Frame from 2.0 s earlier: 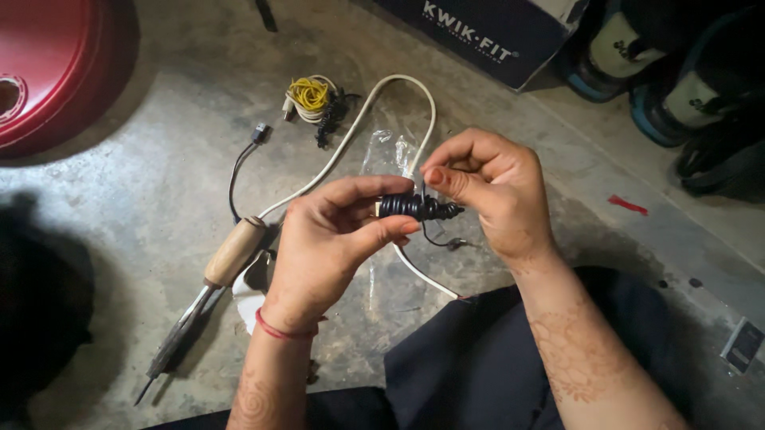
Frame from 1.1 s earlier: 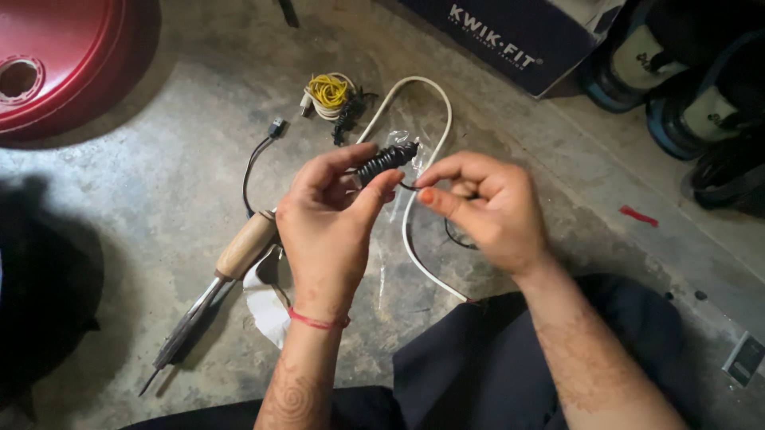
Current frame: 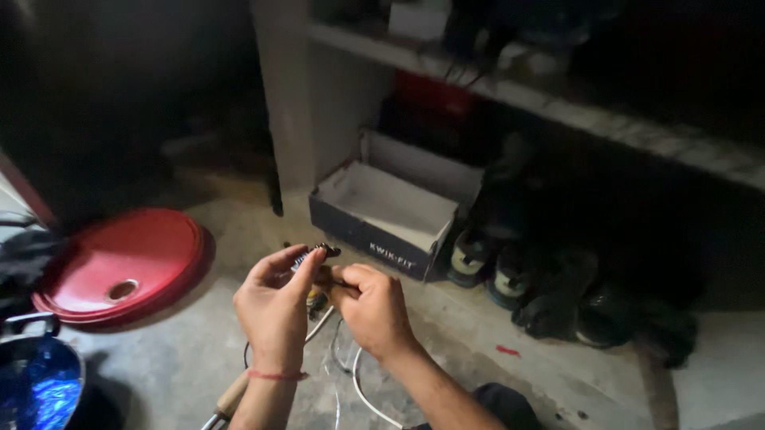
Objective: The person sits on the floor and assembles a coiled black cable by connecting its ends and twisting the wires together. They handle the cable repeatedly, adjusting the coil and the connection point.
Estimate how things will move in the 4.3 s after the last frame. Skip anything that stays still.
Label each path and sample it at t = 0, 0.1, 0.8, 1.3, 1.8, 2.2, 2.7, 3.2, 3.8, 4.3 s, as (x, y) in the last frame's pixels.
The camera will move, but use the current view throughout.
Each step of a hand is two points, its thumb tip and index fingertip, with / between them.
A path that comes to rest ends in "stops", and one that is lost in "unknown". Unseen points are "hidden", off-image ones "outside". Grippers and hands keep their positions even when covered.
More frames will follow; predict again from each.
coiled black cable: (313, 256) (315, 259) (329, 266) (344, 251) (336, 251) (350, 288) (370, 286) (380, 265) (414, 273) (409, 277)
left hand: (313, 254)/(303, 246) (318, 256)/(307, 250) (329, 251)/(313, 248) (336, 232)/(326, 235) (330, 240)/(323, 250) (346, 276)/(338, 282) (345, 274)/(343, 288) (364, 236)/(347, 255) (401, 235)/(387, 254) (388, 239)/(380, 265)
right hand: (329, 288)/(322, 274) (332, 284)/(324, 272) (333, 284)/(334, 281) (353, 260)/(345, 253) (352, 268)/(341, 257) (367, 315)/(365, 305) (394, 320)/(390, 306) (401, 281)/(387, 248) (413, 253)/(402, 251) (404, 259)/(392, 255)

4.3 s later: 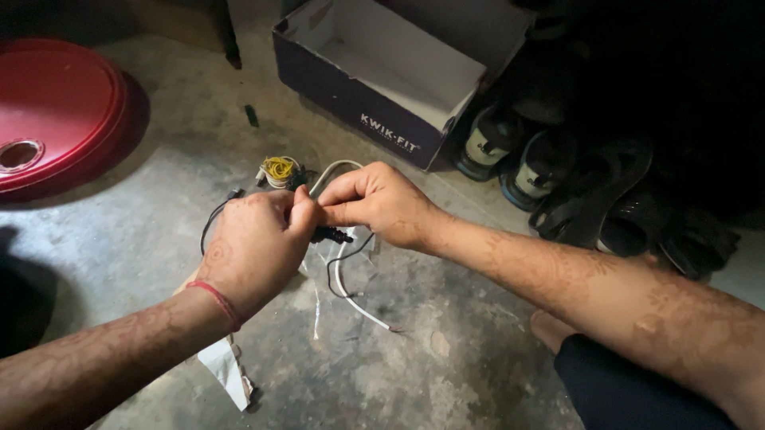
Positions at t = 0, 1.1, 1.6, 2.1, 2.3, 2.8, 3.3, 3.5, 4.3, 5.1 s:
coiled black cable: (327, 234) (323, 240) (343, 226) (329, 202) (333, 206) (340, 222) (343, 212) (357, 203) (345, 217) (322, 193)
left hand: (306, 195)/(304, 226) (303, 197)/(302, 235) (309, 186)/(313, 219) (289, 184)/(310, 219) (295, 191)/(318, 220) (312, 207)/(326, 242) (313, 197)/(334, 235) (345, 196)/(332, 229) (361, 211)/(329, 229) (342, 190)/(315, 219)
right hand: (322, 217)/(315, 217) (320, 223)/(311, 225) (328, 201)/(320, 215) (332, 218)/(334, 219) (332, 217)/(334, 231) (344, 232)/(337, 245) (351, 222)/(338, 231) (354, 213)/(346, 225) (350, 232)/(354, 246) (333, 226)/(316, 240)

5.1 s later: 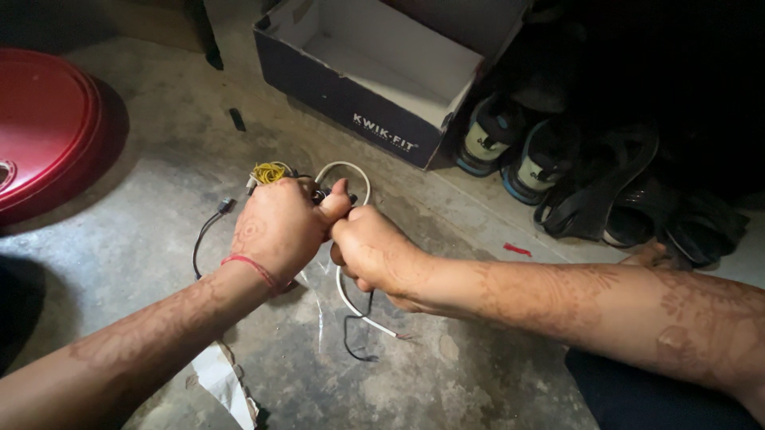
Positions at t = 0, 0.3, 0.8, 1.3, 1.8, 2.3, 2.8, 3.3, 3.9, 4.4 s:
coiled black cable: (325, 195) (309, 176) (297, 183) (302, 184) (307, 195) (318, 176) (316, 193) (319, 195) (318, 205) (333, 207)
left hand: (347, 189)/(320, 222) (337, 167)/(311, 200) (319, 178)/(293, 200) (319, 176)/(295, 201) (289, 160)/(292, 214) (311, 193)/(299, 167) (293, 167)/(328, 221) (305, 175)/(319, 213) (329, 225)/(295, 214) (308, 224)/(319, 205)
right hand: (339, 228)/(322, 243) (322, 210)/(319, 221) (317, 225)/(317, 227) (340, 200)/(338, 184) (330, 200)/(319, 189) (336, 185)/(326, 171) (339, 205)/(330, 173) (336, 209)/(327, 173) (335, 216)/(338, 202) (334, 218)/(341, 187)

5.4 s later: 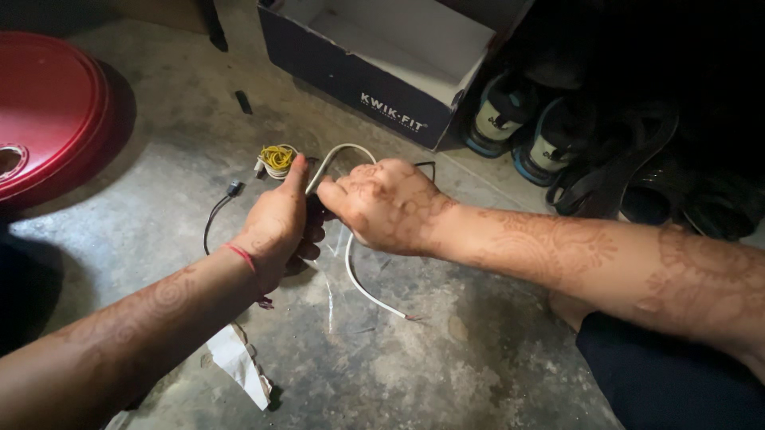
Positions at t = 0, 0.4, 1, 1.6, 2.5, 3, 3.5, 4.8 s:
coiled black cable: (314, 205) (313, 206) (307, 243) (294, 195) (316, 230) (322, 256) (313, 195) (328, 169)
left hand: (298, 158)/(320, 217) (303, 187)/(296, 190) (293, 222)/(282, 241) (291, 146)/(301, 200) (299, 201)/(283, 236) (295, 209)/(279, 233) (264, 133)/(291, 205) (310, 176)/(305, 154)
right hand: (345, 202)/(345, 201) (333, 200)/(333, 198) (317, 262)/(311, 260) (324, 197)/(326, 195) (309, 259)/(316, 247) (309, 242)/(315, 255) (318, 213)/(322, 207) (330, 183)/(338, 175)

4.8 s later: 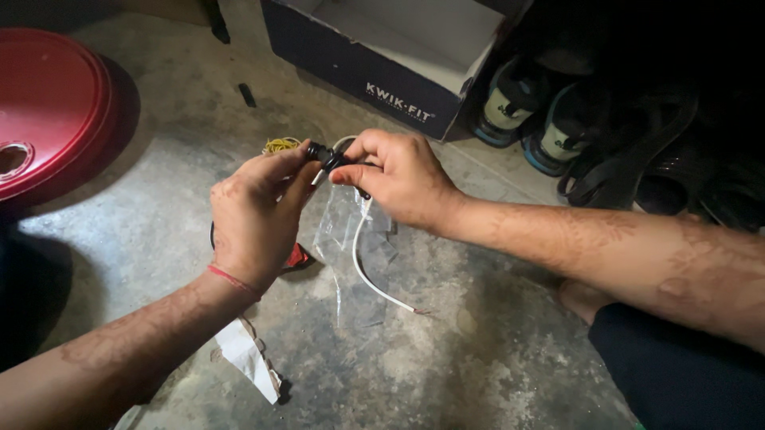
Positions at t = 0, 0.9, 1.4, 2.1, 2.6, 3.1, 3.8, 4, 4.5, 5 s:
coiled black cable: (332, 160) (346, 161) (335, 162) (327, 142) (306, 114) (302, 100) (261, 84) (279, 46) outside outside
left hand: (313, 168)/(308, 145) (315, 182)/(337, 137) (316, 177)/(328, 137) (332, 174)/(302, 112) (327, 150)/(286, 86) (305, 142)/(270, 77) (290, 130)/(236, 64) (291, 80)/(250, 23) outside outside
right hand: (334, 175)/(342, 166) (345, 176)/(351, 167) (337, 174)/(352, 171) (324, 138)/(335, 155) (311, 122)/(318, 148) (314, 115)/(321, 126) (278, 98)/(279, 109) (285, 54)/(287, 77) outside outside

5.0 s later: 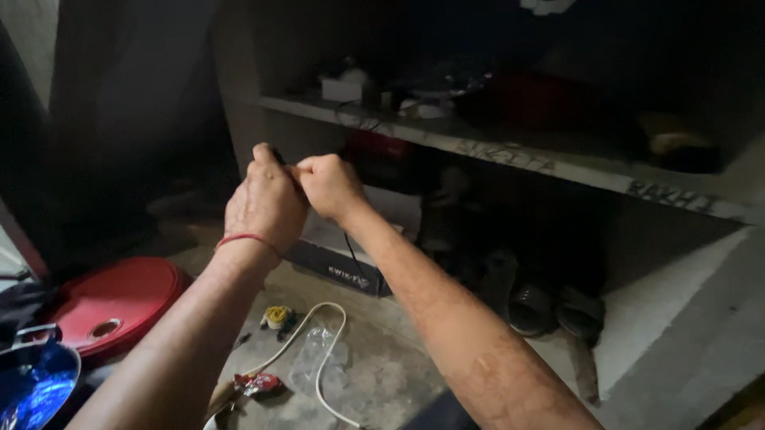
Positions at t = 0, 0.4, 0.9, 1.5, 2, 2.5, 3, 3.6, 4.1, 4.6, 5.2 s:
coiled black cable: (281, 161) (295, 255) (296, 302) (299, 295) (304, 297) (299, 303) (301, 305) (297, 314) (300, 321) (305, 327) (311, 341)
left hand: (294, 178)/(270, 159) (302, 267)/(285, 239) (306, 320)/(291, 266) (302, 311)/(299, 271) (306, 319)/(296, 272) (303, 304)/(299, 300) (296, 303)/(293, 286) (298, 313)/(293, 298) (300, 327)/(297, 313) (304, 334)/(305, 324) (309, 346)/(315, 334)
right hand: (292, 168)/(293, 173) (302, 258)/(304, 272) (305, 310)/(300, 307) (310, 310)/(307, 304) (310, 308)/(308, 307) (311, 311)/(311, 305) (306, 313)/(307, 309) (311, 323)/(308, 313) (313, 319)/(312, 311) (315, 320)/(309, 309) (324, 334)/(322, 327)

